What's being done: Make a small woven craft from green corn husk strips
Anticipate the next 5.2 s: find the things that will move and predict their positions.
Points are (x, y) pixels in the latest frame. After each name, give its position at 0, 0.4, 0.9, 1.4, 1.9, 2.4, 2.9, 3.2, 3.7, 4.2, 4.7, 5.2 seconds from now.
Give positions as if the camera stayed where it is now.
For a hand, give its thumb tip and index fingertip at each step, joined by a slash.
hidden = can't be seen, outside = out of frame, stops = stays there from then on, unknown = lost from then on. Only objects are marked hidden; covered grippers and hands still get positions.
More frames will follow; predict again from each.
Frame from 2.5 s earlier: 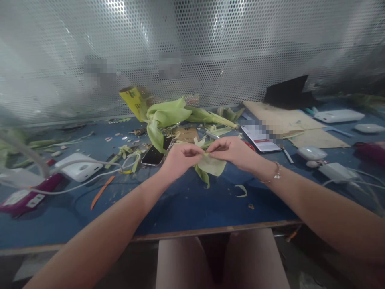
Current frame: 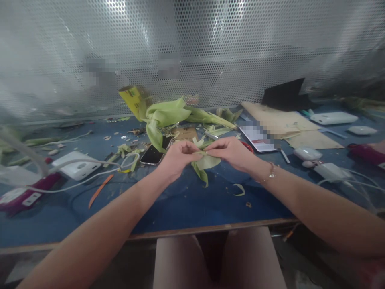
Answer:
woven corn husk figure with long green tail: (199, 167) (199, 167) (199, 167) (199, 167) (195, 155) (203, 149) (205, 148) (208, 151) (210, 154) (214, 162) (210, 162) (203, 156)
pale corn husk piece: (208, 160) (205, 156) (204, 154) (204, 141) (207, 140) (202, 139) (201, 138) (194, 144) stops
left hand: (206, 157)/(200, 152) (203, 153)/(198, 151) (205, 153)/(200, 152) (191, 147)/(188, 142) (191, 156)/(185, 155) (201, 155)/(197, 155) (202, 149)/(198, 145) (207, 150)/(204, 144) (213, 161)/(207, 149) (218, 172)/(212, 164) (219, 165)/(209, 159) (209, 165)/(207, 155)
right hand: (205, 153)/(203, 152) (205, 154)/(202, 151) (206, 156)/(203, 151) (211, 143)/(211, 138) (213, 141)/(212, 137) (213, 141)/(209, 140) (216, 140)/(212, 139) (218, 142)/(211, 141) (213, 151)/(205, 152) (216, 151)/(204, 153) (215, 150)/(203, 154) (216, 146)/(208, 148)

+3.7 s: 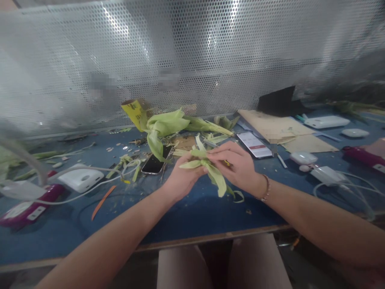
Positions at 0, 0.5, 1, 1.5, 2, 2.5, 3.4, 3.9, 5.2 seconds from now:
woven corn husk figure with long green tail: (206, 165) (211, 172) (206, 172) (200, 167) (204, 161) (201, 160) (194, 159) (195, 163) (187, 161)
left hand: (211, 169)/(205, 158) (217, 180)/(211, 172) (217, 173)/(209, 167) (208, 173)/(207, 164) (208, 163)/(201, 155) (208, 160)/(203, 151) (203, 152)/(198, 153) (209, 160)/(206, 159) (207, 165)/(201, 161)
right hand: (211, 160)/(204, 161) (214, 160)/(203, 162) (213, 159)/(202, 163) (214, 155)/(206, 157) (210, 154)/(206, 152) (208, 156)/(204, 155) (200, 163)/(206, 156) (207, 158)/(204, 159) (212, 162)/(203, 165)

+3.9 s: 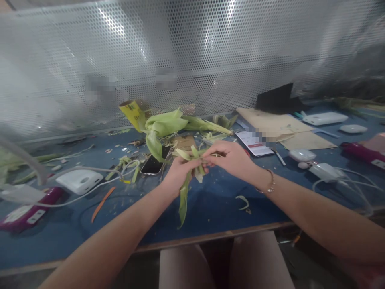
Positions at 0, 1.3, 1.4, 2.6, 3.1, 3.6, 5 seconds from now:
woven corn husk figure with long green tail: (192, 163) (187, 164) (187, 164) (137, 146) (140, 147) (160, 145) (182, 154)
thin corn husk tying strip: hidden hidden hidden hidden hidden (188, 91) (189, 140)
left hand: (207, 160)/(205, 159) (205, 164)/(200, 161) (205, 164)/(199, 162) (134, 134)/(127, 142) (141, 133)/(133, 140) (169, 140)/(166, 142) (195, 153)/(193, 151)
right hand: (205, 158)/(202, 159) (210, 162)/(201, 165) (207, 160)/(201, 165) (186, 145)/(184, 144) (179, 131)/(179, 134) (186, 105)/(188, 119) (189, 141)/(185, 143)

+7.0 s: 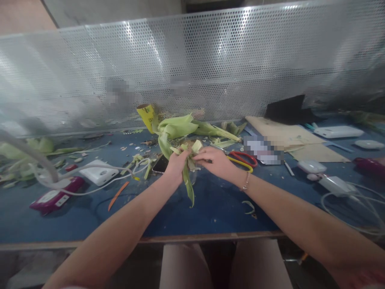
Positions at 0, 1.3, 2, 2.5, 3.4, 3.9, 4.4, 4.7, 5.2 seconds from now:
woven corn husk figure with long green tail: (189, 157) (192, 160) (193, 161) (194, 161) (195, 161) (196, 160) (197, 162) (198, 162) (197, 158)
left hand: (194, 149)/(189, 150) (196, 151)/(193, 153) (198, 154)/(195, 154) (200, 154)/(195, 154) (201, 153)/(196, 152) (202, 152)/(196, 152) (204, 155)/(199, 154) (204, 156)/(198, 155) (198, 151)/(191, 151)
right hand: (197, 160)/(191, 162) (201, 156)/(201, 158) (201, 158)/(201, 160) (202, 155)/(203, 159) (203, 156)/(206, 158) (203, 156)/(202, 158) (200, 159)/(205, 160) (201, 159)/(205, 161) (202, 152)/(201, 156)

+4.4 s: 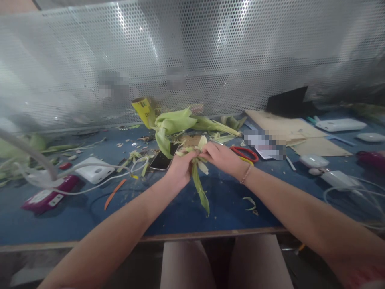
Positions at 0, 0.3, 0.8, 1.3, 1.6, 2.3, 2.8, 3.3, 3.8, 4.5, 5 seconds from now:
left hand: (203, 151)/(197, 150) (203, 152)/(197, 151) (197, 147)/(190, 146) (195, 148)/(192, 147) (196, 148)/(195, 148) (196, 146)/(190, 147) (195, 146)/(188, 147) (196, 148)/(191, 148) (195, 146)/(188, 147) (197, 145)/(193, 146) (200, 148)/(192, 147)
right hand: (199, 155)/(204, 156) (199, 155)/(204, 157) (200, 148)/(200, 152) (197, 150)/(198, 151) (197, 152)/(201, 155) (197, 149)/(200, 150) (195, 153)/(200, 149) (199, 151)/(200, 153) (203, 157)/(204, 158) (206, 152)/(206, 148) (203, 147)/(206, 146)

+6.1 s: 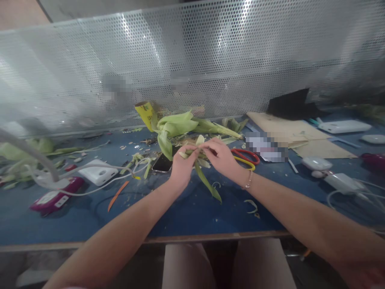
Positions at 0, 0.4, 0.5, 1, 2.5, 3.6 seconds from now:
left hand: (200, 149)/(196, 150) (200, 148)/(197, 151) (199, 148)/(197, 151) (198, 148)/(195, 151) (196, 144)/(192, 151) (192, 144)/(190, 149)
right hand: (204, 149)/(198, 150) (203, 152)/(196, 151) (203, 152)/(197, 152) (204, 153)/(204, 152) (204, 152)/(209, 156) (202, 152)/(200, 155)

